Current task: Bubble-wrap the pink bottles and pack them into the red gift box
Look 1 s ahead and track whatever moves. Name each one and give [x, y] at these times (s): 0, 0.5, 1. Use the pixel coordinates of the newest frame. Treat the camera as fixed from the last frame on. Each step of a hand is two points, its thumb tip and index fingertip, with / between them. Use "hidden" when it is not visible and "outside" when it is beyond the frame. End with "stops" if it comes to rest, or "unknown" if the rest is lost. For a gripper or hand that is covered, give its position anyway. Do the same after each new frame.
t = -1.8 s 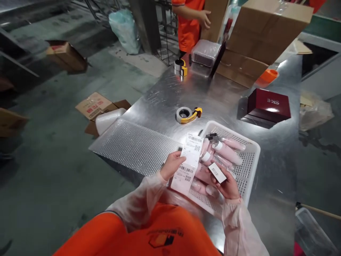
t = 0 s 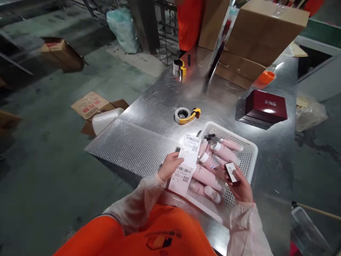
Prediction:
white shipping label: [185, 164] [182, 162] [175, 161]
small black and white box: [232, 173] [240, 169] [232, 165]
left hand: [186, 160]/[187, 158] [184, 158]/[183, 155] [178, 157]/[177, 154]
right hand: [234, 170]/[229, 163] [232, 167]/[234, 161] [227, 164]/[227, 162]

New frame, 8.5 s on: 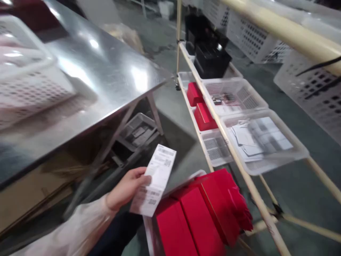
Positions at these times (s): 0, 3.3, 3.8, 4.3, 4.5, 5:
white shipping label: [154, 180] hidden hidden hidden outside outside

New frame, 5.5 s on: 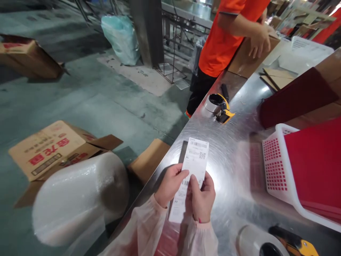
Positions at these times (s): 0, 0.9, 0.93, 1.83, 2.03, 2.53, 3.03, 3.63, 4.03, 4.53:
white shipping label: [190, 178] [189, 178] [190, 178] [189, 178] [190, 179] [200, 173] [202, 176] stops
right hand: [193, 174]/[198, 170] [193, 174]/[198, 170] [193, 174]/[198, 170] [193, 174]/[199, 169] [195, 174]/[201, 169] [200, 175]/[207, 170] [204, 177]/[207, 172] stops

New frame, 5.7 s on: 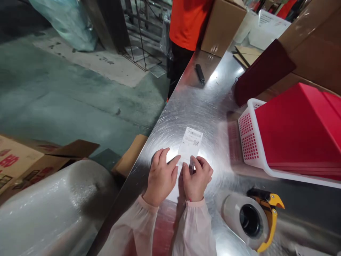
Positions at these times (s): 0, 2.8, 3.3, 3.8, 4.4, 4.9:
white shipping label: [185, 161] [209, 240] hidden outside stops
left hand: [174, 165]/[180, 156] [191, 204]/[190, 188] outside outside outside outside

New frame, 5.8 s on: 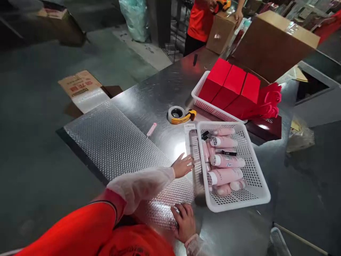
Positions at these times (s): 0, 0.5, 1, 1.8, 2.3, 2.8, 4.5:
white shipping label: [192, 144] [183, 138] [185, 134] [182, 142] [180, 141] hidden [209, 138]
left hand: [190, 170]/[194, 167] [182, 151]/[178, 145] [188, 154]/[180, 137] [182, 144]/[177, 140] [177, 142]/[176, 143] unknown
right hand: [174, 223]/[171, 207] [174, 220]/[171, 207] [173, 221]/[171, 207] [173, 220]/[171, 207] [174, 219]/[171, 206] [174, 219]/[171, 206] [167, 227]/[168, 209]

